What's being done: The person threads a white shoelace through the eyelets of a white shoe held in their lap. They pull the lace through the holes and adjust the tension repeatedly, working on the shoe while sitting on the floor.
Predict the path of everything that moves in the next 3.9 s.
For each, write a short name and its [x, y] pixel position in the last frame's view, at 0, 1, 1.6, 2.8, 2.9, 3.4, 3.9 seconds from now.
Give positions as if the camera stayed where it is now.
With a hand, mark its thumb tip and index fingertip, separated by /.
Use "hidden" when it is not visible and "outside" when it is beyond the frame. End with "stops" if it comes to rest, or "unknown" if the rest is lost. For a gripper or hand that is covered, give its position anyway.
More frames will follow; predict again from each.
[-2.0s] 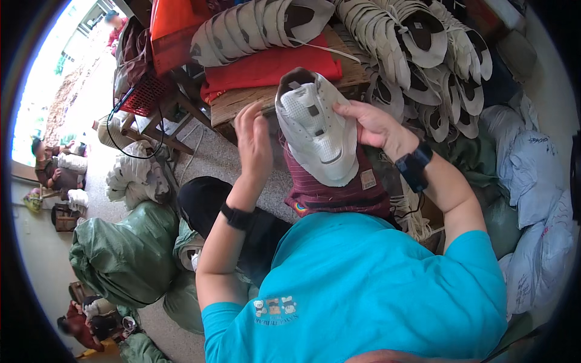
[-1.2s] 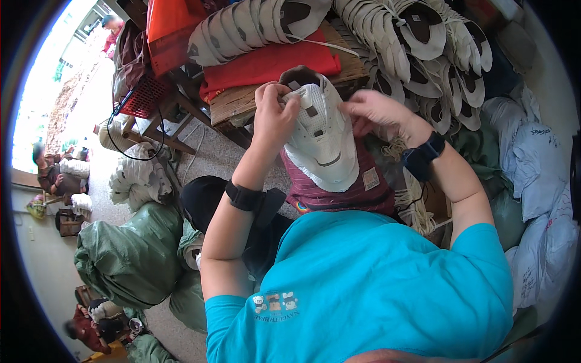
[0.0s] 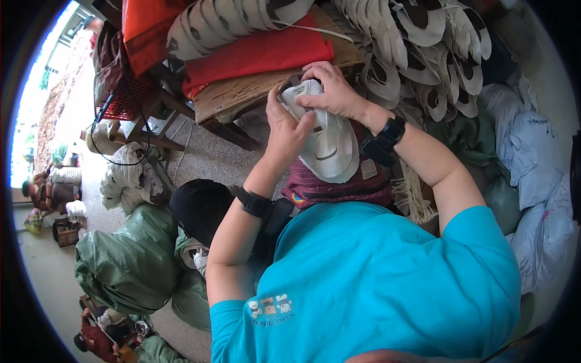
white flat shoelace: hidden [406, 161] [374, 122] [352, 126] [349, 128] [321, 135] [329, 125]
left hand: [307, 113]/[274, 87] [291, 109]/[267, 91] [164, 351]/[328, 316] [299, 165]/[305, 169] [320, 163]/[321, 166] [314, 144]/[311, 139] [320, 144]/[314, 126]
right hand: [300, 100]/[305, 78] [407, 163]/[407, 166] [372, 123]/[365, 126] [412, 91]/[408, 87] [371, 105]/[355, 89] [335, 130]/[332, 126] [331, 125]/[334, 119]

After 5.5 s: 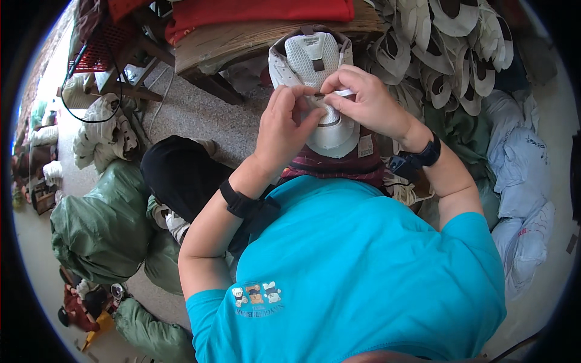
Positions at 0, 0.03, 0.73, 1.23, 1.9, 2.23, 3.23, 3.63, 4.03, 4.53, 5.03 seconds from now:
white flat shoelace: [327, 94] [326, 94] [327, 89] [317, 93] [289, 99] [313, 89] [318, 91] [323, 90] [318, 92] [313, 90] [312, 84]
left hand: [320, 114]/[310, 92] [320, 114]/[310, 92] [321, 111]/[310, 90] [308, 96]/[308, 90] [98, 166]/[98, 159] [256, 81]/[274, 79] [301, 96]/[301, 118] [300, 97]/[302, 77] [290, 98]/[296, 82] [300, 89]/[288, 88] [306, 59]/[294, 70]
right hand: [331, 100]/[333, 92] [332, 100]/[334, 93] [336, 91]/[339, 83] [328, 97]/[324, 88] [396, 119]/[395, 114] [414, 104]/[407, 97] [362, 81]/[353, 78] [354, 85]/[349, 78] [338, 92]/[337, 90] [332, 88]/[329, 74] [339, 92]/[335, 73]

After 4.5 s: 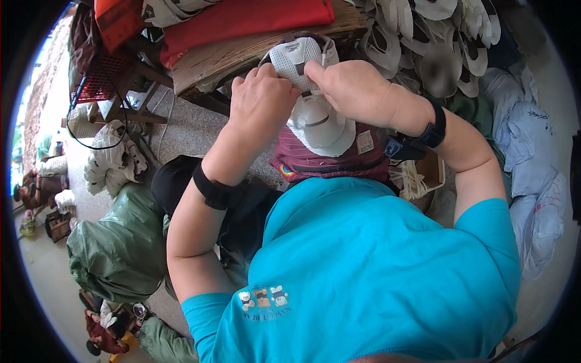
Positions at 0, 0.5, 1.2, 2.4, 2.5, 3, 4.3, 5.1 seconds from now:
white flat shoelace: [306, 94] [305, 89] [324, 88] [287, 99] [295, 86] [301, 68] [304, 87] [291, 62]
left hand: [293, 95]/[282, 96] [294, 65]/[286, 77] [319, 82]/[322, 75] [273, 38]/[272, 40] [266, 37]/[282, 39] outside/[326, 19] outside/[314, 17] outside
right hand: [323, 90]/[319, 77] [331, 93]/[324, 74] [335, 92]/[336, 79] [289, 51]/[280, 60] [289, 2]/[273, 5] unknown

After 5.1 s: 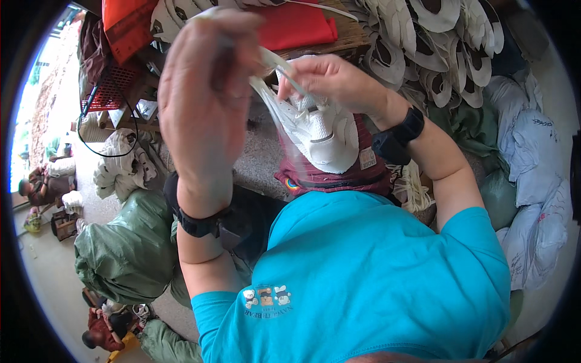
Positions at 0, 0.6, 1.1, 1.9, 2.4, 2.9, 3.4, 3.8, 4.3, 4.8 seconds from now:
white flat shoelace: [295, 91] [312, 107] [312, 106] [313, 108] [313, 107] [311, 110] [320, 105] [321, 107] [295, 119] [305, 111]
left hand: [185, 36]/[235, 27] [121, 143]/[122, 156] [135, 138]/[139, 130] [288, 118]/[295, 127] [290, 115]/[288, 117] [295, 108]/[286, 106] [303, 57]/[314, 68] [304, 80]/[314, 78] [171, 5]/outside [150, 64]/[179, 36]
right hand: [296, 77]/[281, 92] [451, 45]/[443, 45] [444, 84]/[438, 79] [347, 91]/[342, 97] [338, 98]/[342, 107] [334, 99]/[321, 79] [338, 97]/[337, 85] [322, 69]/[321, 76] [284, 37]/[251, 63] [285, 50]/[282, 65]

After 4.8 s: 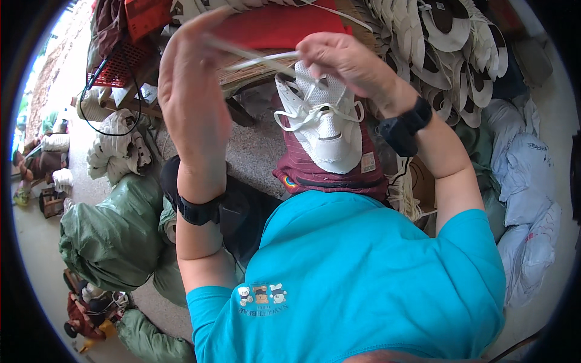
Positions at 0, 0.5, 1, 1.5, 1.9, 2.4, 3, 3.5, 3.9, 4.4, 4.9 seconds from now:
white flat shoelace: [320, 108] [321, 98] [323, 98] [324, 98] [325, 96] [325, 98] [325, 98] [324, 97] [323, 99] [318, 98] [319, 102]
left hand: [177, 37]/[209, 15] [113, 128]/[117, 118] [281, 118]/[284, 107] [297, 114]/[301, 106] [303, 113]/[305, 105] [307, 115]/[307, 102] [301, 122]/[302, 112] [296, 111]/[299, 103] [289, 108]/[282, 96] [258, 87]/[256, 83] [270, 100]/[285, 107]
right hand: [306, 48]/[299, 63] [470, 53]/[465, 56] [472, 52]/[465, 47] [472, 46]/[463, 41] [469, 43]/[460, 38] [496, 49]/[488, 43] [486, 42]/[490, 54] [493, 42]/[498, 53] [461, 42]/[456, 40] [340, 103]/[339, 97] [350, 90]/[346, 102]

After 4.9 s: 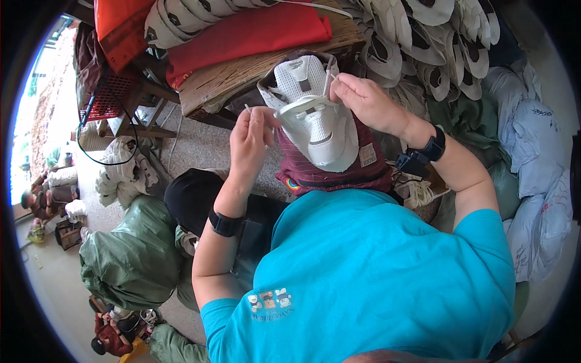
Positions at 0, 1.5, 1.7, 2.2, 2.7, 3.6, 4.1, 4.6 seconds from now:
left hand: [257, 108]/[274, 112] [274, 115]/[272, 97] [276, 117]/[268, 101] [283, 101]/[277, 102] [276, 111]/[277, 101] [284, 92]/[278, 91] [293, 97]/[287, 92] [290, 96]/[284, 93]
right hand: [336, 84]/[335, 97] [350, 100]/[331, 76] [344, 92]/[338, 78] [319, 81]/[329, 82] [318, 65]/[319, 71] [317, 80]/[314, 75] [308, 84]/[305, 75] [313, 82]/[306, 67]

